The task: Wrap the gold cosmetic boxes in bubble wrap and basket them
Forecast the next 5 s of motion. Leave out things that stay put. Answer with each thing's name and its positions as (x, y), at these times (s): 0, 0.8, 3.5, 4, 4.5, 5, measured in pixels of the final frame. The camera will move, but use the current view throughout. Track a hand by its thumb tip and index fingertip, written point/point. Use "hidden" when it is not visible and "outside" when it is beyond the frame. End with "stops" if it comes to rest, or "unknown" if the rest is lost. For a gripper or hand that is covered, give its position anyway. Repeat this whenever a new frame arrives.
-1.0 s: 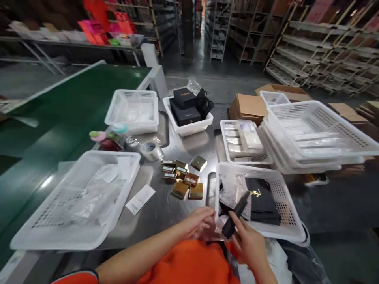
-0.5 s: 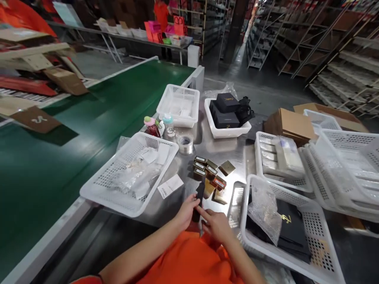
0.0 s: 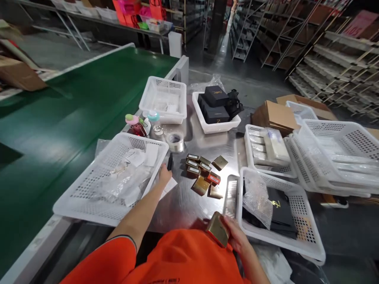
gold cosmetic box: (218, 229) (216, 208) hidden hidden (209, 200) (197, 211)
small bubble wrap pouch: hidden (117, 175) (179, 199) (175, 197) (171, 196) (188, 191)
left hand: (173, 168)/(171, 163) (132, 181)/(136, 184) (163, 191)/(164, 188) unknown
right hand: (221, 215)/(220, 217) (218, 207)/(219, 204) unknown

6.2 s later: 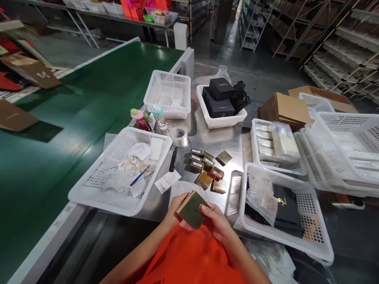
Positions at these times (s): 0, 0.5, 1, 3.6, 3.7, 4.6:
gold cosmetic box: (193, 210) (200, 205) (199, 207) hidden (177, 197) (193, 214)
small bubble wrap pouch: (185, 193) (184, 188) (190, 185) (185, 193) (176, 195) (194, 215)
bubble wrap sheet: hidden hidden hidden (114, 175) (114, 175) (120, 179)
left hand: (193, 202)/(192, 206) (189, 198)/(191, 198) (187, 190)/(187, 197) (197, 201)/(195, 206) (204, 204)/(205, 207) (117, 174)/(111, 178)
right hand: (202, 208)/(198, 210) (202, 212)/(200, 203) (202, 210)/(200, 202) (204, 204)/(195, 197) unknown

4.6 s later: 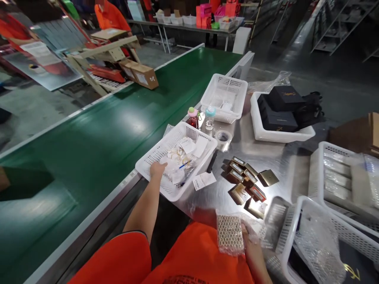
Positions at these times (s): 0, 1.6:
gold cosmetic box: (229, 233) (234, 219)
small bubble wrap pouch: (230, 234) (234, 221)
bubble wrap sheet: (171, 168) (233, 221)
left hand: (167, 163)/(163, 164) (223, 198)/(220, 202)
right hand: (240, 222)/(235, 222) (246, 222)/(239, 215)

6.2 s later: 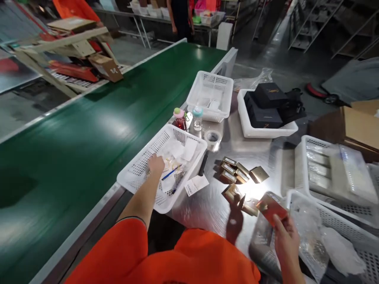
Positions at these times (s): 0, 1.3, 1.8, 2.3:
gold cosmetic box: hidden hidden (255, 225) (257, 242)
bubble wrap pouch: (166, 162) hidden (203, 193) (240, 220)

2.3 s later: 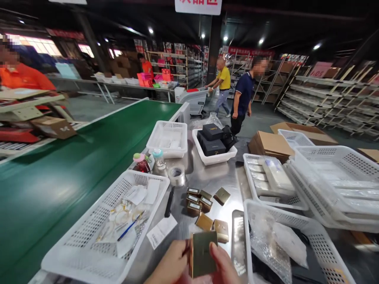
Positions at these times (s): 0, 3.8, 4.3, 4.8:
gold cosmetic box: (204, 252) hidden (200, 231) (193, 244)
bubble wrap pouch: (192, 241) hidden (202, 238) (194, 250)
bubble wrap sheet: hidden (127, 209) (166, 217) (175, 206)
left hand: (200, 249)/(190, 262) (111, 199)/(115, 203) (162, 219)/(157, 203) (178, 224)/(182, 217)

